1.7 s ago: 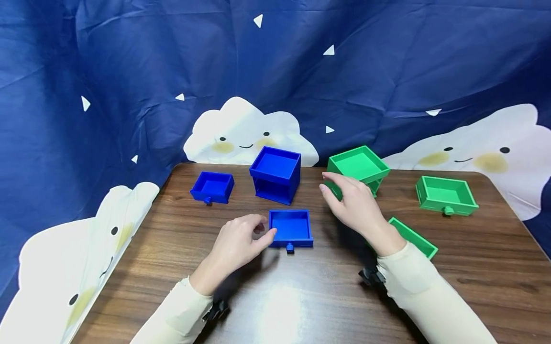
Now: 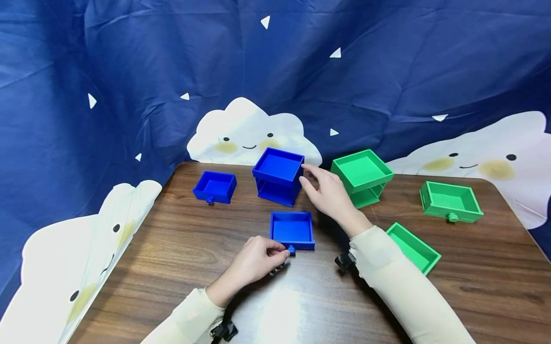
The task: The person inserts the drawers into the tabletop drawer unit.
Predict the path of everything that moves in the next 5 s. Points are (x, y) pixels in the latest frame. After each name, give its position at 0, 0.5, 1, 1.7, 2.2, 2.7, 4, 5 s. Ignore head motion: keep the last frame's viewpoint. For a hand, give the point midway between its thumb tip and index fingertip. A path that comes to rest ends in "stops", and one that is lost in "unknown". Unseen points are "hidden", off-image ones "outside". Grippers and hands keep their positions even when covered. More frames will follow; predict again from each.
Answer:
blue plastic drawer: (292, 230) (292, 230) (292, 230) (291, 228) (290, 229) (288, 231) (286, 231) (275, 223)
left hand: (295, 253) (299, 256) (300, 257) (299, 252) (297, 252) (293, 254) (287, 247) (276, 239)

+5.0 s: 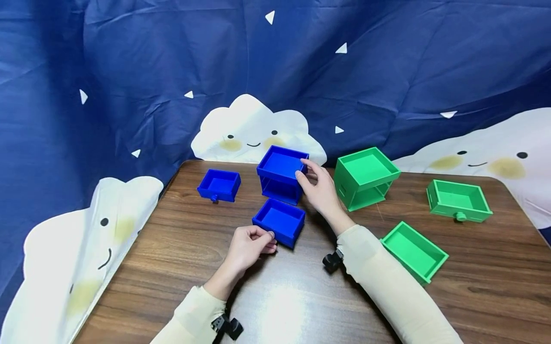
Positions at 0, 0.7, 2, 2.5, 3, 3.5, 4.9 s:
blue plastic drawer: (279, 222) (274, 211) (271, 202) (273, 203) stops
left hand: (280, 238) (276, 228) (274, 218) (276, 219) stops

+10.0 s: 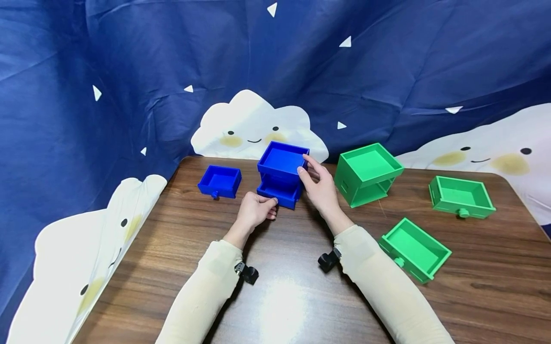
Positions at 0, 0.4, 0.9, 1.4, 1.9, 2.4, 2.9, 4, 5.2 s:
left hand: (284, 202) (285, 201) (286, 199) (288, 195) (288, 195) (282, 198) (270, 195) (234, 192) (218, 193)

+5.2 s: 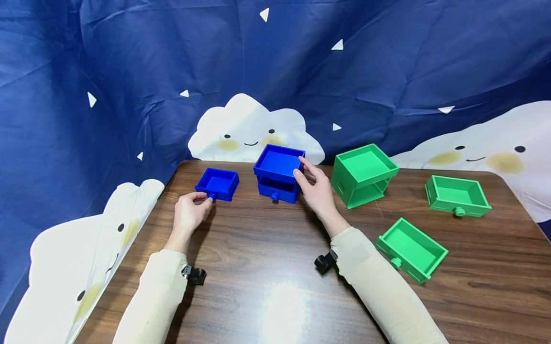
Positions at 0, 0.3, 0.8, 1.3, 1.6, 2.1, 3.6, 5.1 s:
blue plastic drawer: (217, 184) (217, 184) (218, 184) (216, 186) (216, 187) (215, 189) (226, 192) (249, 197)
left hand: (215, 197) (217, 197) (219, 197) (218, 199) (218, 200) (217, 201) (228, 207) (250, 213)

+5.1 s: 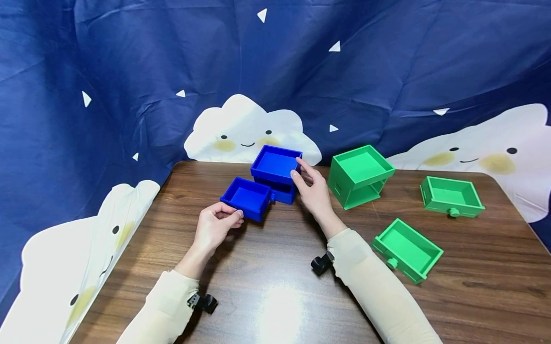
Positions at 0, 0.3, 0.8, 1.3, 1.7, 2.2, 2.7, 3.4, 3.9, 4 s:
blue plastic drawer: (246, 198) (252, 199) (258, 198) (264, 197) (267, 197) (267, 196) (267, 195) (270, 191) stops
left hand: (247, 214) (253, 215) (259, 213) (265, 213) (268, 212) (268, 212) (269, 210) (272, 205) (273, 201) (273, 200)

